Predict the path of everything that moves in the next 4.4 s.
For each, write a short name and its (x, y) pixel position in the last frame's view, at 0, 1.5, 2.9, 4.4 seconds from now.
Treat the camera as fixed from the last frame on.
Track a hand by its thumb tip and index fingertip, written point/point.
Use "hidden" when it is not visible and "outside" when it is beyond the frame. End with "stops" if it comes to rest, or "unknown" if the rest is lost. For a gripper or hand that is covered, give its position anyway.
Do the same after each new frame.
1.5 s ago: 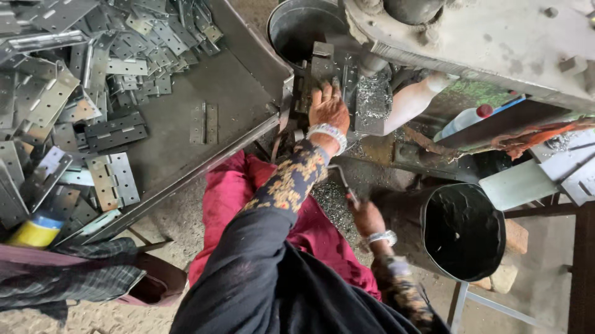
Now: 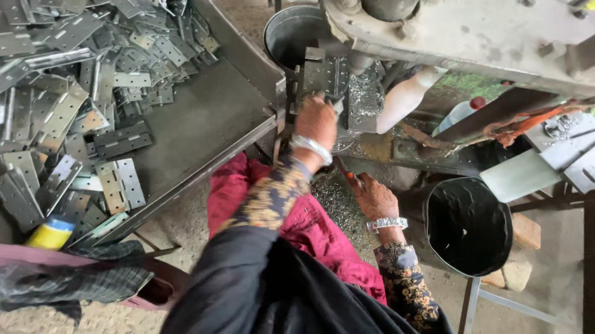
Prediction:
left hand: (330, 111)/(324, 114) (335, 116)/(332, 103) stops
right hand: (350, 180)/(359, 183) (361, 180)/(368, 187) (363, 162)/(370, 162) (350, 188)/(355, 201)

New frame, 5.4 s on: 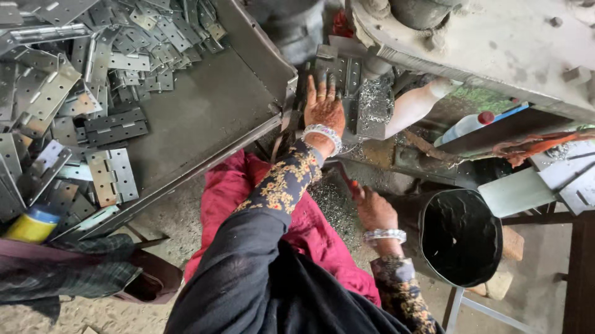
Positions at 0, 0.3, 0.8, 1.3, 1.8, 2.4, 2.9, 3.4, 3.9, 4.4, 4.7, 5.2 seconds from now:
metal lever handle: (346, 177) (347, 184) (343, 170) (339, 172) (344, 171) (345, 171) (347, 166) (342, 171) (349, 176) (364, 181) (354, 174) (356, 174)
tan and silver hinge: (113, 177) (113, 177) (113, 177) (100, 186) (216, 123) (222, 123) hidden hidden hidden hidden hidden hidden
shiny steel hinge: hidden hidden hidden hidden hidden hidden hidden hidden hidden (196, 91) (319, 120) (341, 95)
left hand: (335, 106)/(334, 94) (339, 99)/(334, 91) (314, 119)/(312, 114) (116, 176)/(98, 172) (202, 129)/(204, 132) (210, 122)/(210, 122) (81, 176)/(62, 170) (148, 142)/(151, 147) (145, 135)/(142, 131) (185, 96)/(182, 86) (303, 106)/(315, 94) (346, 135)/(339, 131)
right hand: (356, 189)/(364, 195) (349, 189)/(357, 201) (353, 177)/(376, 176) (353, 175)/(371, 176) (353, 176)/(369, 174) (354, 180)/(371, 181) (364, 176)/(382, 181) (354, 177)/(372, 183) (351, 190)/(369, 181) (361, 197)/(379, 186) (352, 189)/(369, 180) (352, 185)/(368, 177)

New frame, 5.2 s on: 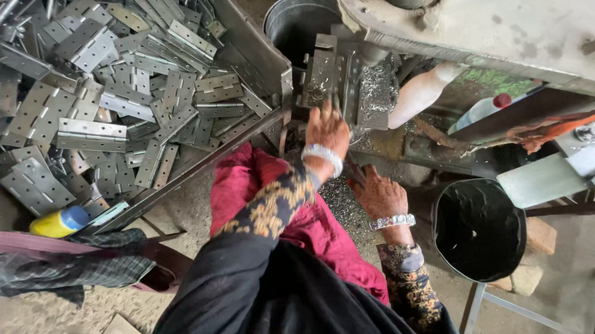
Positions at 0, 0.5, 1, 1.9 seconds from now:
metal lever handle: (354, 173) (354, 185) (356, 175) (354, 172)
shiny steel hinge: (337, 93) (347, 65) (347, 55) (347, 71)
left hand: (343, 133)/(337, 129) (346, 112)/(342, 102) (345, 107)/(346, 91) (353, 97)/(347, 83)
right hand: (349, 184)/(367, 175) (348, 197)/(361, 199) (359, 187)/(367, 196) (363, 181)/(375, 185)

